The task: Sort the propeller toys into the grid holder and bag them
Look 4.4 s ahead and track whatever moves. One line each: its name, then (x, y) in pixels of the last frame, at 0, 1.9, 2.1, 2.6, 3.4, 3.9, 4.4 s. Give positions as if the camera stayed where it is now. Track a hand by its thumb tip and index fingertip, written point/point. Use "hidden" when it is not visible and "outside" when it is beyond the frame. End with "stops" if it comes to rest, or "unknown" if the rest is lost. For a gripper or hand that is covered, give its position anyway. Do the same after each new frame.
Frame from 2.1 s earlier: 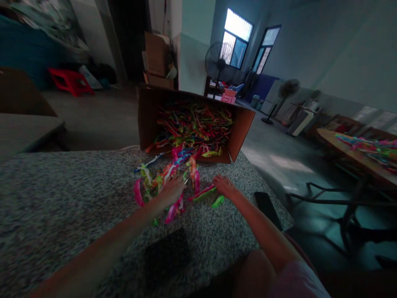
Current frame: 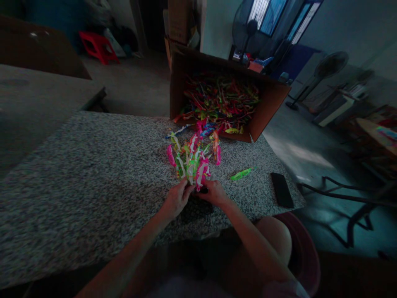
green propeller toy: hidden hidden (155, 168) (158, 192) (200, 208) (208, 181) (201, 179)
pink propeller toy: (218, 154) (222, 167) (229, 177) (198, 182) (193, 184) stops
right hand: (196, 195)/(196, 189) (225, 190)/(227, 190) (221, 199)/(221, 198) (195, 201)/(195, 199) (192, 226)/(197, 220) (203, 195)/(204, 197) (198, 197)/(199, 198)

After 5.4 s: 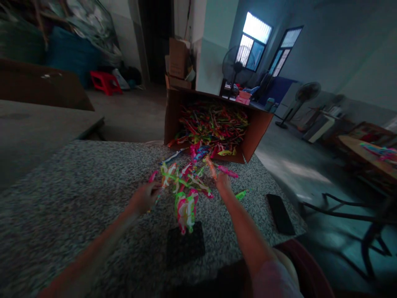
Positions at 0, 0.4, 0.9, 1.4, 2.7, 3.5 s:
orange propeller toy: (167, 176) (148, 217) (185, 220) (182, 219) stops
orange propeller toy: (227, 188) (236, 199) (205, 220) (194, 218) stops
pink propeller toy: hidden hidden hidden hidden (145, 200) (132, 227)
yellow-green propeller toy: hidden hidden hidden hidden (225, 199) (205, 220)
left hand: (162, 192)/(163, 190) (148, 250)/(147, 245) (187, 244)/(188, 239) (172, 243)/(175, 240) (138, 182)/(139, 182) (135, 248)/(133, 246)

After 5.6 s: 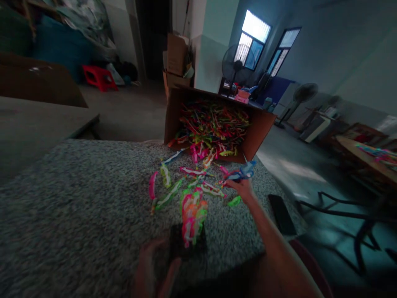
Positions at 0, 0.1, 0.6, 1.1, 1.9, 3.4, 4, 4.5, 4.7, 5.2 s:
blue propeller toy: (239, 175) (250, 200) (195, 264) (195, 259) (194, 235) (188, 246) stops
blue propeller toy: (247, 169) (261, 190) (212, 247) (253, 297) (206, 219) (198, 241) stops
green propeller toy: (234, 201) (234, 201) (234, 201) (234, 201) (234, 201) (216, 192) (208, 195) hidden hidden hidden
green propeller toy: (169, 195) (169, 195) (169, 195) (169, 195) (169, 195) (141, 207) (134, 216) (178, 219) (171, 213) (174, 215)
left hand: (171, 258)/(167, 246) (182, 262)/(182, 248) (204, 285)/(205, 293) (187, 295)/outside (192, 255)/(193, 252) (173, 211)/(168, 210) (157, 238)/(150, 235) (180, 231)/(181, 230) (179, 230)/(178, 232) (179, 236)/(181, 235)
right hand: (227, 181)/(228, 176) (235, 207)/(236, 200) (219, 278)/(211, 267) outside/(230, 275) (198, 249)/(203, 233) (212, 222)/(214, 216) (200, 229)/(200, 224) unknown

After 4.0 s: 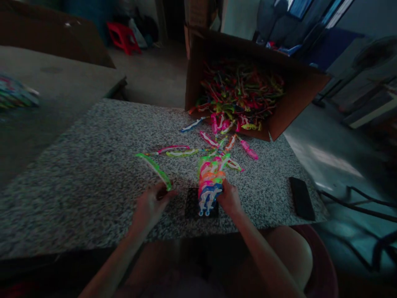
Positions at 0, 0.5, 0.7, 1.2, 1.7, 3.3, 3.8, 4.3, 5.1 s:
green propeller toy: (156, 170) (194, 180) (188, 173) (191, 175) (170, 168) (192, 172) (192, 172) (192, 172) hidden
yellow propeller toy: (181, 153) (181, 153) (181, 153) (181, 153) (181, 153) (173, 159) (185, 153) (170, 149) (183, 175)
left hand: (176, 192)/(170, 188) (196, 190)/(196, 189) (194, 189)/(194, 191) (194, 194)/(195, 194) (190, 193)/(192, 191) (164, 179)/(163, 174) (174, 173)/(171, 169) (168, 174)/(167, 171) (187, 196)/(185, 194)

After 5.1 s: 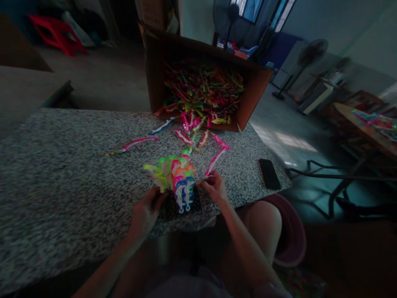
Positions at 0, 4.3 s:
yellow propeller toy: (158, 176) (170, 170)
pink propeller toy: (215, 161) (198, 163)
left hand: (165, 195)/(163, 195) (138, 213)/(134, 202)
right hand: (201, 182)/(205, 178) (200, 227)/(203, 229)

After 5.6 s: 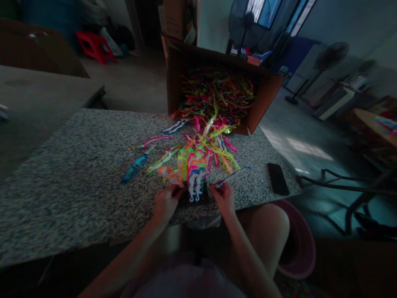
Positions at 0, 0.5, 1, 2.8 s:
orange propeller toy: (171, 175) (180, 172) (180, 174) (178, 171)
blue propeller toy: (232, 175) (209, 164) (207, 167) hidden
left hand: (183, 188)/(182, 187) (185, 188)/(185, 185) (183, 189)/(184, 185) (172, 162)/(169, 166)
right hand: (211, 188)/(215, 186) (203, 186)/(202, 183) (204, 187)/(201, 183) (227, 177)/(227, 179)

